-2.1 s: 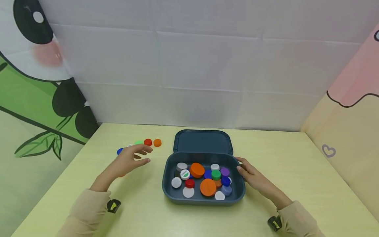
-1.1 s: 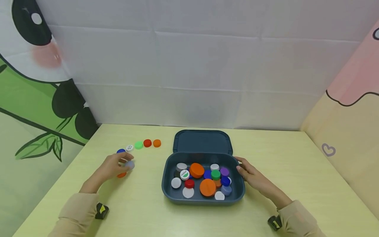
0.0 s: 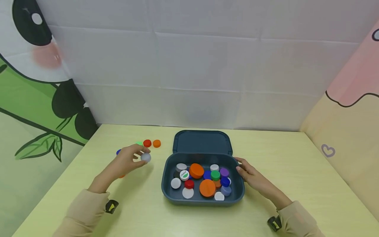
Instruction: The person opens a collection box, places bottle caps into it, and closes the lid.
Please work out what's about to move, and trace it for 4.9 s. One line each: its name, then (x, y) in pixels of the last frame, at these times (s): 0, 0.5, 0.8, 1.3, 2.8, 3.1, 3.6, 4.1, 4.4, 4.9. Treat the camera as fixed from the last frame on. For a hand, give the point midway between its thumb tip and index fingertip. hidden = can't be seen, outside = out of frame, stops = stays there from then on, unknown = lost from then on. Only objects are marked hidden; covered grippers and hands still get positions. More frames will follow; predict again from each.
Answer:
translucent pale blue bottle cap: (146, 157) (171, 165) (185, 179) (192, 191) (196, 192) stops
left hand: (143, 158) (170, 167) (182, 180) (191, 191) (183, 176) (170, 166) (144, 159) (127, 164) (123, 169) (121, 173)

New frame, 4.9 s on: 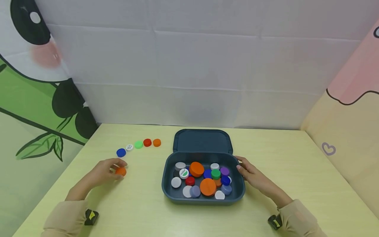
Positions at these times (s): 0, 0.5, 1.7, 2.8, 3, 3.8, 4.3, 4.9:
small orange bottle cap: (121, 171) (125, 167) (180, 170) (186, 185) stops
left hand: (121, 172) (125, 168) (179, 172) (185, 187) (185, 187) (184, 175) (173, 152) (160, 138)

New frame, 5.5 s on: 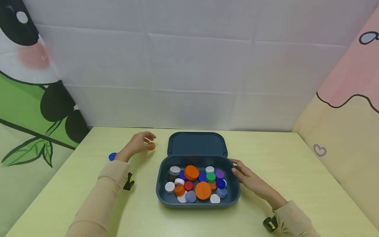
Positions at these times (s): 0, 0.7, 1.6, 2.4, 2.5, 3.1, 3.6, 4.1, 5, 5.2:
small orange bottle cap: (151, 145) (152, 145) (158, 141) (186, 168) (188, 172) (191, 183) stops
left hand: (150, 142) (150, 145) (157, 142) (185, 170) (187, 175) (189, 186) (189, 186) (188, 186) (172, 156) (163, 150)

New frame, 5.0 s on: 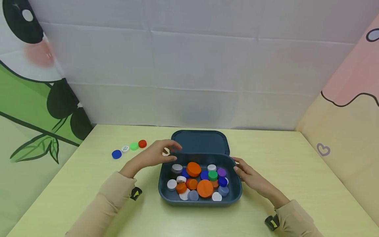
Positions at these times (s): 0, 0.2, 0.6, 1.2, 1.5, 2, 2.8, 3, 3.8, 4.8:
red bottle cap: (142, 144) (142, 144) (142, 144) (142, 144) (142, 143) (142, 143) (143, 141) (143, 140) (159, 143) (179, 166)
left hand: (174, 154) (165, 148) (151, 140) (141, 139) (141, 140) (141, 142) (142, 142) (142, 141) (159, 144) (178, 169)

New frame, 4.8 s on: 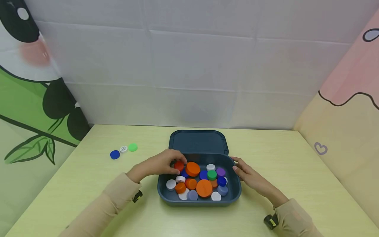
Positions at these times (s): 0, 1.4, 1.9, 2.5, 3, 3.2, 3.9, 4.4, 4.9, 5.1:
light green bottle cap: (133, 147) (133, 147) (133, 147) (133, 147) (133, 147) (133, 147) (133, 146) (132, 146) (137, 140) (144, 139)
left hand: (178, 169) (174, 158) (155, 144) (138, 139) (133, 141) (132, 141) (132, 143) (132, 145) (137, 139) (144, 139)

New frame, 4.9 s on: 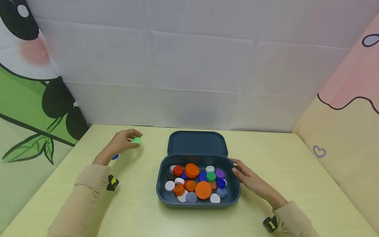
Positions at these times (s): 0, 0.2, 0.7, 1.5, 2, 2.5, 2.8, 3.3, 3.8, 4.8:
light green bottle cap: (137, 140) (143, 139) (168, 150) (185, 176) stops
left hand: (137, 140) (144, 139) (168, 151) (185, 178) (185, 178) (180, 166) (166, 153) (139, 142) (116, 145) (115, 153)

